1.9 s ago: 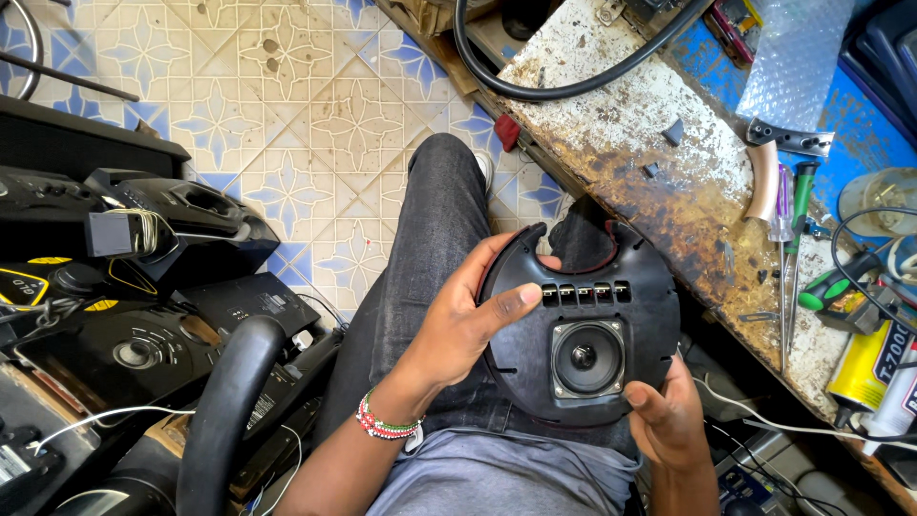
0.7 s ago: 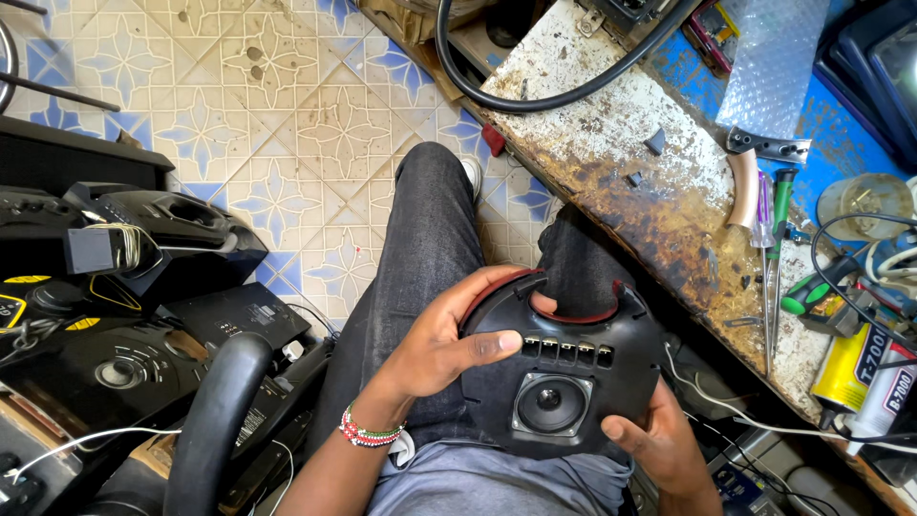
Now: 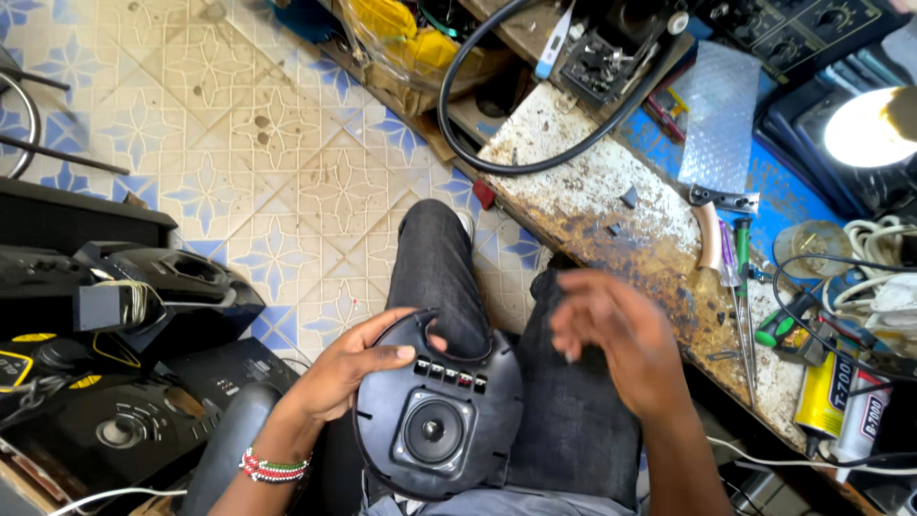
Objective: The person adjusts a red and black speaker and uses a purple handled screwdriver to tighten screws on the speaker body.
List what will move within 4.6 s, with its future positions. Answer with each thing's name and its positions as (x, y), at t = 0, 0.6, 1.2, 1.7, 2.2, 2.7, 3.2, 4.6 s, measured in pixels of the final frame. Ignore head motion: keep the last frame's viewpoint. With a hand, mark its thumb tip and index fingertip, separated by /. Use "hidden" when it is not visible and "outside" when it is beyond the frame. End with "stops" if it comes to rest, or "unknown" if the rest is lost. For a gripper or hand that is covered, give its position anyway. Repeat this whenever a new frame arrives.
red and black speaker body: (437, 409) (426, 386) (448, 388) (460, 376) (487, 378) (502, 390) (522, 404) (672, 429)
red-rimmed speaker cover: hidden outside outside (630, 241) (661, 231) stops
purple-handled screwdriver: (732, 287) (732, 287) (732, 287) (732, 287) (741, 275) outside (819, 267) (882, 346)
left hand: (413, 355)/(432, 319) (410, 364)/(430, 335) (425, 364)/(439, 325) (430, 352)/(441, 329) (451, 349)/(471, 314) (475, 358)/(489, 316) (505, 370)/(519, 326) (640, 379)/(684, 282)
right hand: (598, 299)/(565, 277) outside (493, 27)/(467, 43) (685, 307)/(661, 296) (735, 337)/(746, 327) (858, 358)/(802, 359) (782, 235)/(750, 223) (811, 324)/(752, 315)

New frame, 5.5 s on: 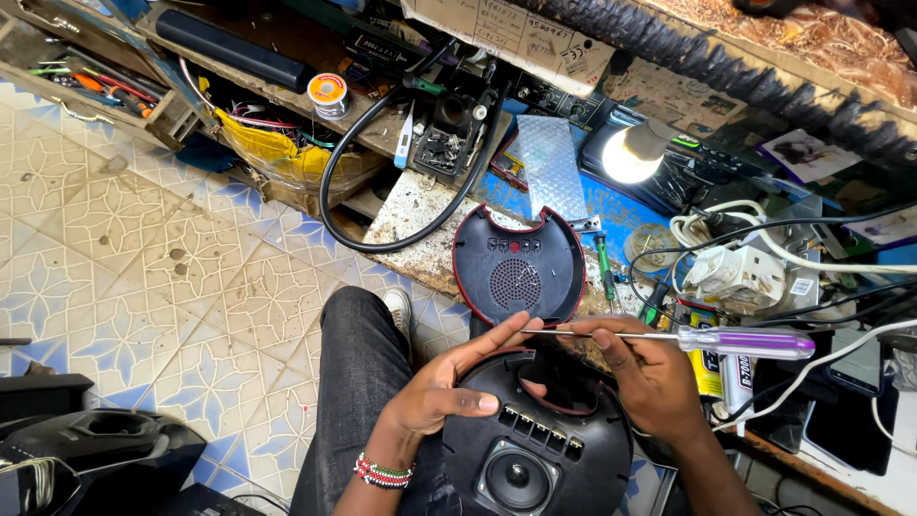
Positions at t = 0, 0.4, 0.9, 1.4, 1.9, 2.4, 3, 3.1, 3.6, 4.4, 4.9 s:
red and black speaker body: (533, 439) (532, 436) (501, 443) (462, 457) (463, 458) (467, 460) (472, 459) (470, 459) (467, 466) (481, 468) (432, 450)
purple-handled screwdriver: (676, 338) (673, 339) (704, 374) (568, 432) (551, 432) (551, 437) (548, 424) (548, 422) (550, 443) (580, 428) (532, 410)
left hand: (493, 404)/(526, 318) (492, 405)/(523, 317) (473, 411)/(480, 316) (445, 422)/(447, 352) (445, 422)/(446, 353) (451, 424)/(454, 359) (459, 422)/(463, 362) (458, 423)/(464, 362) (465, 397)/(477, 397) (478, 422)/(469, 373) (429, 400)/(418, 352)
right hand: (602, 333)/(572, 334) (597, 333)/(569, 332) (614, 354)/(588, 346) (510, 418)/(486, 408) (497, 417)/(478, 404) (492, 416)/(479, 398) (485, 403)/(468, 397) (476, 406)/(470, 393) (477, 432)/(476, 405) (609, 467)/(640, 433) (572, 453)/(562, 408)

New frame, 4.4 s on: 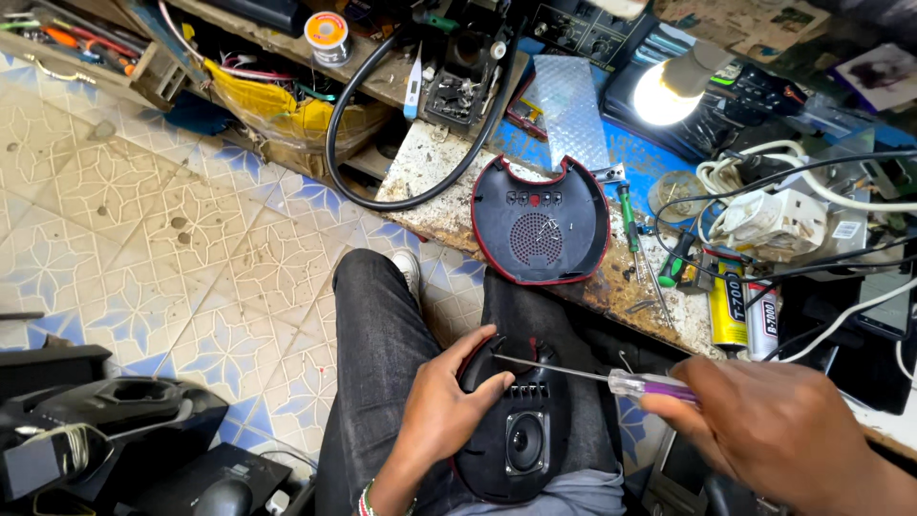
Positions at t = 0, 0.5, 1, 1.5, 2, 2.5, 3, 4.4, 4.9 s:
red and black speaker body: (513, 423) (462, 406) (478, 409) (483, 413) (482, 411) (485, 412) (483, 411) (496, 394) (494, 397)
purple-handled screwdriver: (616, 381) (569, 365) (570, 361) (586, 355) (575, 352) (583, 350) (579, 354) (666, 278) (705, 288)
left hand: (509, 379)/(496, 331) (457, 358)/(443, 311) (472, 363)/(455, 318) (474, 366)/(457, 321) (464, 365)/(452, 324) (471, 364)/(458, 324) (468, 364)/(457, 321) (451, 403)/(470, 343) (450, 407)/(467, 343)
right hand: (646, 419)/(679, 384) (609, 406)/(602, 362) (611, 403)/(603, 339) (616, 378)/(637, 340) (626, 381)/(617, 348) (626, 376)/(634, 334) (609, 391)/(624, 350) (627, 256)/(606, 247) (649, 267)/(626, 261)

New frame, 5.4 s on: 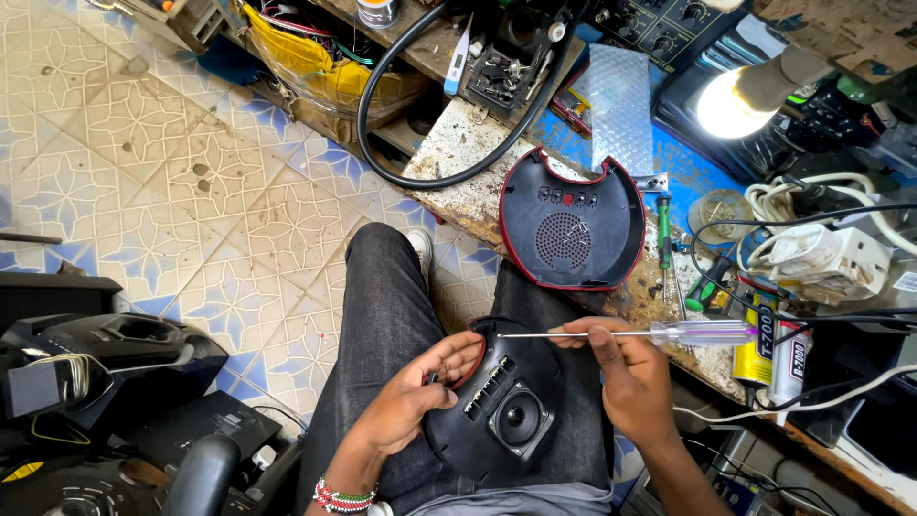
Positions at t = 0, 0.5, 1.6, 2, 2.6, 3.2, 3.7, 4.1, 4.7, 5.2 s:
red and black speaker body: (499, 401) (499, 401) (514, 408) (507, 403) (503, 416) (510, 420) (519, 422) (518, 423) (519, 423) (518, 431)
purple-handled screwdriver: (648, 334) (640, 332) (631, 380) (625, 363) (631, 376) (628, 367) (631, 386) (618, 391) (627, 397) (629, 386)
left hand: (450, 409)/(480, 338) (452, 411)/(482, 339) (469, 420)/(494, 346) (463, 429)/(491, 350) (480, 366)/(487, 339) (512, 354)/(521, 351) (523, 371)/(527, 364) stops
right hand: (598, 329)/(567, 330) (590, 326)/(561, 326) (562, 362)/(532, 342) (550, 344)/(570, 376) (534, 346)/(545, 374) (593, 417)/(594, 343) (685, 416)/(688, 382) (662, 432)/(663, 382) (676, 440)/(669, 401) (657, 425)/(702, 398)

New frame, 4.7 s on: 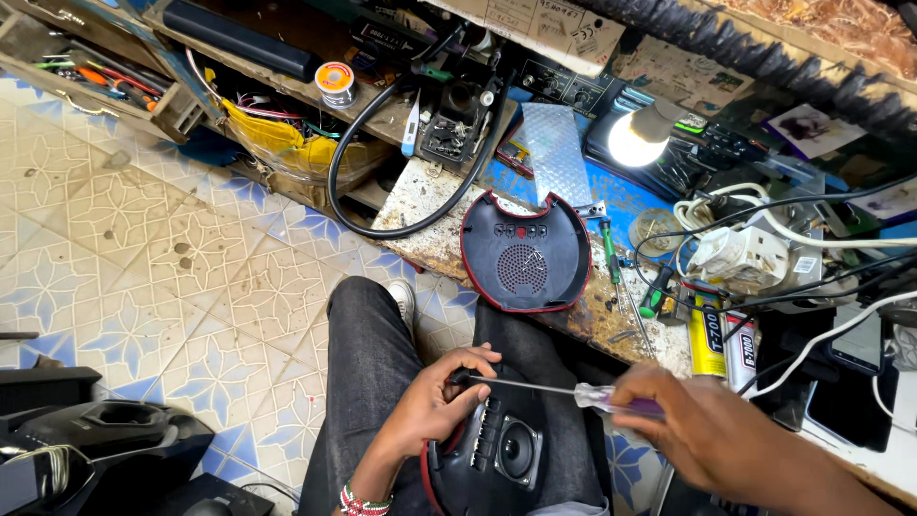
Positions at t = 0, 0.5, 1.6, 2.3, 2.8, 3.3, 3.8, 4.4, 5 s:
red and black speaker body: (494, 437) (494, 444) (464, 414) (462, 427) (459, 420) (460, 428) (460, 429) (466, 429) (468, 434)
purple-handled screwdriver: (580, 394) (582, 385) (614, 316) (617, 359) (608, 368) (594, 378) (598, 372) (601, 430) (597, 443)
left hand: (488, 388)/(492, 379) (489, 388)/(494, 377) (403, 378)/(421, 358) (427, 393)/(437, 357) (422, 417)/(423, 350) (436, 436)/(432, 368) (436, 442)/(433, 368) (451, 453)/(433, 373) (465, 463)/(437, 380)
right hand: (625, 425)/(616, 392) (610, 416)/(644, 385) (572, 296)/(552, 287) (568, 359)/(545, 361) (561, 367)/(533, 369) (545, 376)/(521, 381) (556, 374)/(530, 378) (543, 406)/(519, 399) (522, 397)/(536, 425)

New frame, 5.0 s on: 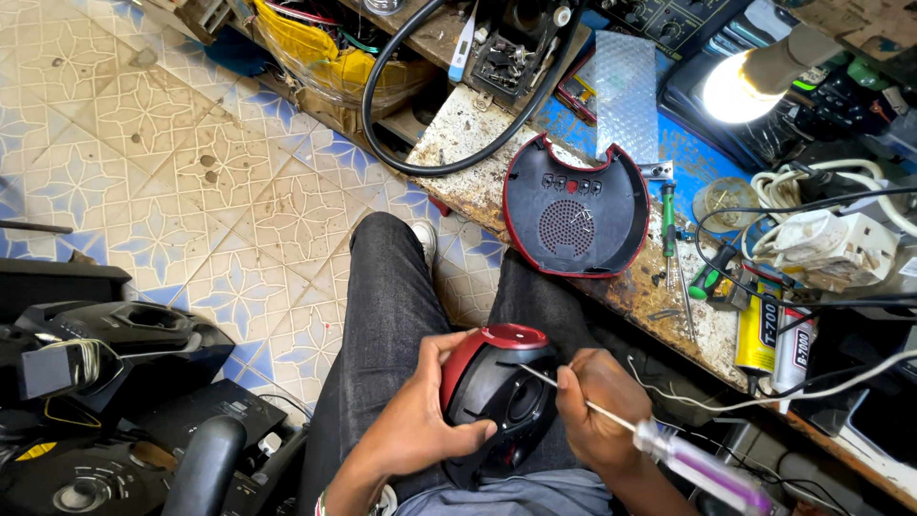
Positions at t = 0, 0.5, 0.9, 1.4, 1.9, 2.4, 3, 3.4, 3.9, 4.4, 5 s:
red and black speaker body: (497, 398) (495, 390) (486, 361) (486, 364) (489, 362) (495, 357) (498, 354) (495, 355) (490, 359) (487, 361) (485, 354)
purple-handled screwdriver: (642, 433) (632, 436) (614, 399) (620, 388) (628, 392) (639, 404) (642, 404) (642, 397) (635, 403) (623, 409) (614, 391)
left hand: (492, 428)/(469, 337) (507, 394)/(477, 318) (497, 376)/(461, 302) (498, 374)/(457, 305) (507, 379)/(465, 307) (517, 379)/(477, 303) (521, 374)/(481, 302) (519, 374)/(479, 301) (520, 369)/(469, 314) (513, 367)/(466, 314) (502, 357)/(466, 298)
right hand: (564, 372)/(573, 402) (544, 436)/(561, 382) (690, 454)/(662, 396) (686, 415)/(694, 406) (677, 449)/(682, 400) (681, 408)/(693, 438) (647, 381)/(649, 447) (617, 409)/(639, 373) (618, 413)/(631, 390) (628, 441)/(601, 405) (524, 371)/(501, 345)

